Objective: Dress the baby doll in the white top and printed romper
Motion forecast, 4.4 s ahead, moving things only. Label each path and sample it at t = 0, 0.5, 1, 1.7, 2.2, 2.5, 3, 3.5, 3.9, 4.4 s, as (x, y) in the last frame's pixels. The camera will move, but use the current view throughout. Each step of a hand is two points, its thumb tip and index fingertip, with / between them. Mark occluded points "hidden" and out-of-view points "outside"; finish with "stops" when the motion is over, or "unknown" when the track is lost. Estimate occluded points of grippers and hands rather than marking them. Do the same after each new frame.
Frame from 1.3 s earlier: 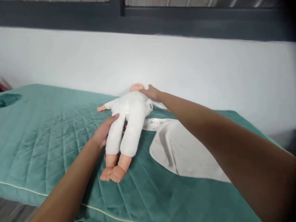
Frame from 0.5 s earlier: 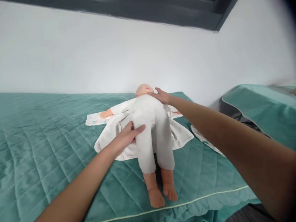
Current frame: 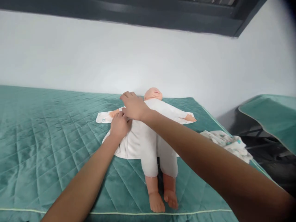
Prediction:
baby doll: (154, 119) (156, 114) (165, 117) (164, 120) (165, 119) (160, 118) (164, 122) (177, 121) stops
white baby top: (133, 139) (134, 134) (139, 134) (140, 132) (141, 133) (136, 131) (147, 126) (144, 132) (170, 133) (168, 138)
left hand: (129, 119)/(129, 116) (124, 113)/(125, 115) (117, 111)/(118, 111) (123, 118)/(120, 120) (133, 109)/(131, 114) (142, 98)/(140, 104) (161, 106)/(158, 112) (153, 103)/(154, 101) (165, 100)/(167, 100) (167, 107)/(170, 107)
right hand: (126, 107)/(122, 100) (126, 109)/(127, 104) (128, 114)/(135, 113) (167, 100)/(167, 99) (177, 109)/(177, 108) (170, 114)/(170, 106) (165, 119)/(162, 109) (165, 120)/(163, 109) (170, 115)/(164, 113) (161, 121)/(162, 116)

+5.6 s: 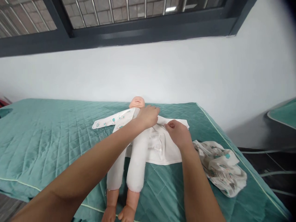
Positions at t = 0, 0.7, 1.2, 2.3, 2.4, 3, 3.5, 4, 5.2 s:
baby doll: (141, 136) (138, 138) (132, 117) (131, 133) stops
white baby top: (157, 143) (158, 140) hidden (135, 129) (134, 129) (129, 128) (129, 128) (129, 128) (136, 128)
left hand: (156, 117)/(158, 113) (159, 119)/(164, 116) (154, 121)/(159, 119) (132, 107)/(135, 107) (131, 107)/(134, 106) (112, 134)/(115, 131) (110, 151)/(113, 146) (110, 152)/(112, 151) (102, 150)/(107, 147)
right hand: (165, 124)/(165, 126) (171, 123)/(170, 124) unknown

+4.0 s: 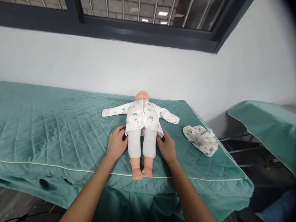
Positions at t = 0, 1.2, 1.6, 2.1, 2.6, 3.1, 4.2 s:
baby doll: (142, 120) (142, 120) (142, 120) (143, 121) (147, 115) stops
left hand: (127, 135)/(127, 134) (120, 133)/(123, 131) (120, 126)/(120, 125) unknown
right hand: (158, 135)/(157, 137) (182, 115)/(187, 112) (172, 114)/(170, 112) (161, 113)/(161, 114) (161, 111)/(163, 107) (166, 107)/(164, 106) (160, 127)/(163, 117)

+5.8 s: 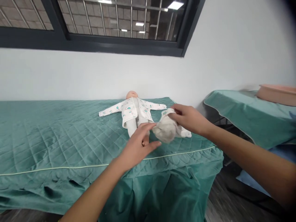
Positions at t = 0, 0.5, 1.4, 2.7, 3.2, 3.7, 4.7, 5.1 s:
printed romper pants: (169, 128) (147, 149) (136, 175) (139, 154) (140, 151) (143, 138) (137, 129) (138, 130)
left hand: (157, 140)/(155, 124) (150, 110)/(147, 101) (140, 119)/(143, 118) (150, 136)/(147, 136) (151, 135)/(151, 136) (148, 120)/(146, 120) (138, 111)/(136, 112) (138, 117)/(136, 117)
right hand: (171, 114)/(171, 116) (166, 64)/(160, 64) (136, 144)/(136, 143) (146, 144)/(149, 147) (153, 138)/(152, 136) (151, 123)/(151, 120) (137, 120)/(137, 111) (141, 119)/(140, 118)

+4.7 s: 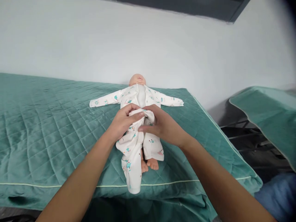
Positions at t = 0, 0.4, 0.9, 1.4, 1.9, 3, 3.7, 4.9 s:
printed romper pants: (139, 142) (140, 143) (140, 146) (147, 167) (148, 182) (134, 152) (135, 152) (134, 145)
left hand: (144, 113)/(141, 113) (142, 124)/(140, 121) (143, 125)/(143, 124) (140, 160)/(145, 156) (139, 196)/(139, 179) (117, 129)/(122, 127) (125, 148)/(119, 152) (113, 126)/(114, 128)
right hand: (141, 129)/(141, 111) (147, 127)/(145, 124) (143, 120)/(143, 116) (139, 145)/(140, 139) (140, 155)/(141, 148) (132, 136)/(136, 139) (140, 132)/(137, 132) (136, 135)/(139, 129)

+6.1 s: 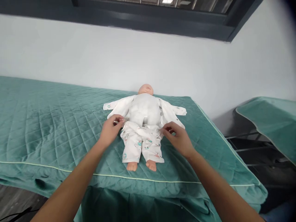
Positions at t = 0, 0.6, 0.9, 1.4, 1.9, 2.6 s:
printed romper pants: (142, 141) (143, 141) (143, 134) stops
left hand: (123, 120)/(123, 119) (141, 131)/(138, 131) (134, 108)/(129, 110) (131, 109)/(129, 111) (138, 107)/(136, 109) (133, 109)/(132, 111)
right hand: (162, 128)/(163, 130) (154, 121)/(153, 123) (157, 113)/(157, 119) (155, 108)/(159, 110) (148, 109)/(150, 111) (160, 123)/(159, 122)

